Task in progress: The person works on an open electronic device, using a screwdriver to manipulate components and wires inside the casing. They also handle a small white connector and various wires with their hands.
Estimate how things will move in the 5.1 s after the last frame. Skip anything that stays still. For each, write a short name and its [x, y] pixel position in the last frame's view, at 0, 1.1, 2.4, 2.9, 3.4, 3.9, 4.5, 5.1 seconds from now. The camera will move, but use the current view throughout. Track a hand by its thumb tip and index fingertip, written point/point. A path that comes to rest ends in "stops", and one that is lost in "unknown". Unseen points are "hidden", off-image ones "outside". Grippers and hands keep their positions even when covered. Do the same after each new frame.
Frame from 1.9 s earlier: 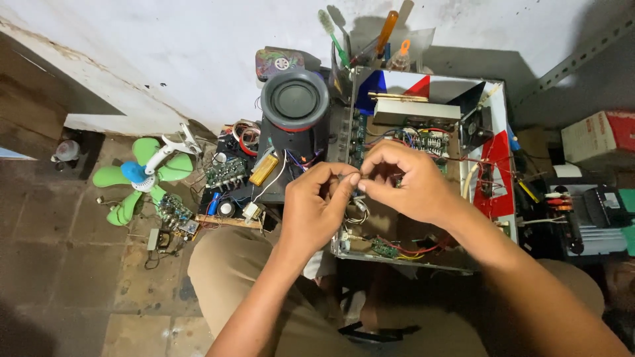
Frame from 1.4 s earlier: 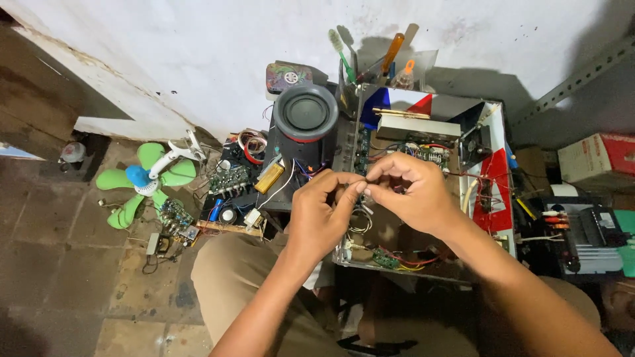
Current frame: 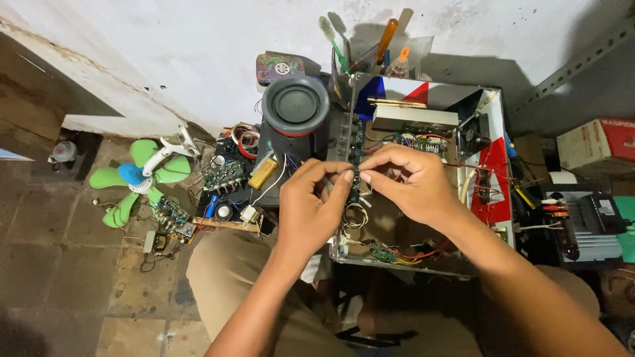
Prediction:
thin dark wire: [356, 172] [378, 170] [376, 179] [379, 178] [378, 181] stops
looped white wire with connector: [354, 212] [362, 216] [366, 213] [367, 213] hidden hidden [364, 217] [364, 217]
left hand: [346, 173]/[348, 167] [373, 174]/[376, 169] [379, 185]/[379, 177] [378, 183]/[381, 175] [371, 183]/[378, 184] stops
right hand: [364, 174]/[360, 166] [381, 172]/[379, 164] [391, 176]/[401, 183] [390, 175]/[399, 182] [399, 183]/[392, 174] [388, 183]/[384, 180] [393, 194]/[385, 192] [390, 185]/[386, 185]

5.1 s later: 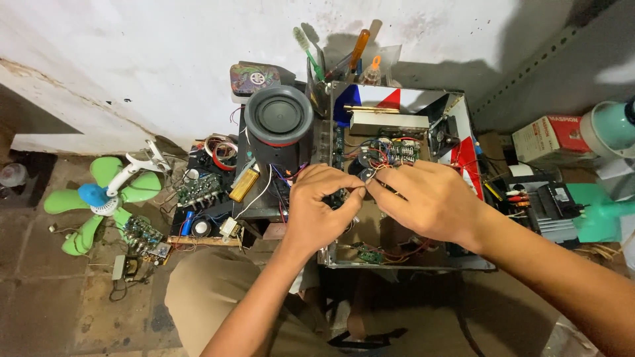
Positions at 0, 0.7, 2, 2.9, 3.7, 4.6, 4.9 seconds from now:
left hand: [359, 188]/[365, 189] [359, 189]/[366, 188] [361, 188]/[366, 188] [360, 189]/[366, 188] [359, 183]/[367, 180] [351, 181]/[356, 169] [351, 188]/[355, 199]
right hand: [377, 188]/[373, 188] [379, 198]/[378, 188] [382, 188]/[380, 183] [382, 192]/[381, 179] [382, 192]/[370, 178] [358, 189]/[355, 183] [355, 191]/[352, 184]

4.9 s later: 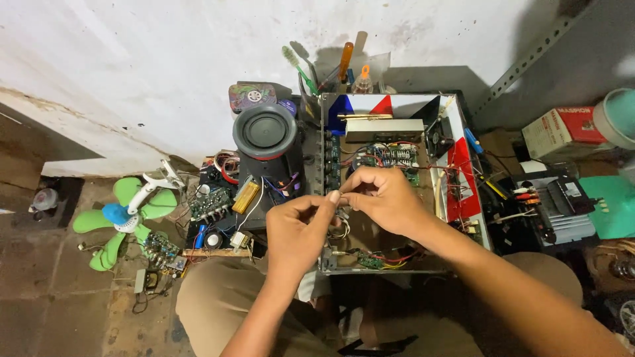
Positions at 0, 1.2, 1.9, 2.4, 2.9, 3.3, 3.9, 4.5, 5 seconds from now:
left hand: [334, 197]/[339, 207] [337, 203]/[337, 200] [334, 200]/[336, 200] [330, 203]/[325, 189] [329, 201]/[332, 200] [327, 200]/[331, 202] [333, 200]/[334, 198] [331, 202]/[336, 203] [327, 201]/[337, 204]

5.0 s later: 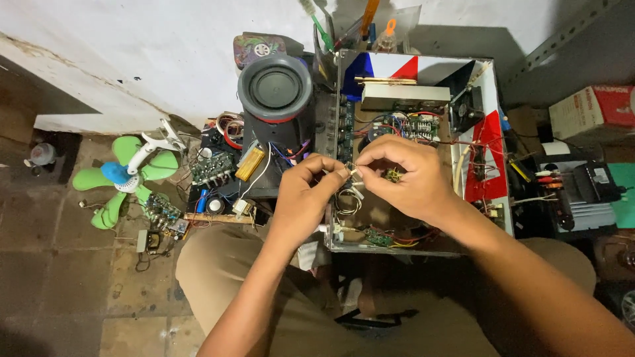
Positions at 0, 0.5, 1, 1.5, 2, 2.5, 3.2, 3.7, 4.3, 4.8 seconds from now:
left hand: [344, 173]/[354, 177] [341, 172]/[351, 174] [342, 172]/[352, 175] [343, 172]/[351, 176] [343, 173]/[351, 177] [342, 175]/[350, 178] [341, 173]/[349, 177] [338, 179]/[346, 179] [345, 179]/[342, 169] [340, 175]/[343, 169]
right hand: [358, 163]/[355, 159] [358, 164]/[362, 163] [361, 162]/[358, 163] [359, 163]/[358, 163] [358, 164]/[357, 165] [356, 165]/[355, 164] [359, 165]/[353, 169] [356, 164]/[354, 174] stops

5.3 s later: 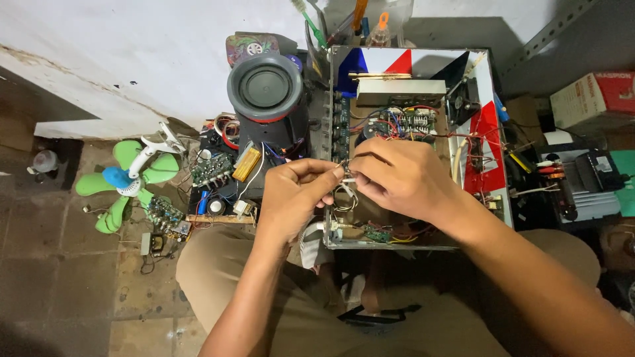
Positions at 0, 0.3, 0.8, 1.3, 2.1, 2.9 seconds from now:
left hand: [337, 175]/[337, 167] [335, 174]/[337, 169] [337, 168]/[341, 168] [335, 173]/[338, 169] [332, 176]/[335, 171] [330, 161]/[331, 161]
right hand: [357, 159]/[355, 173] [357, 160]/[354, 174] [353, 162]/[350, 169] [352, 163]/[346, 169] [354, 159]/[350, 155] [343, 162]/[340, 158]

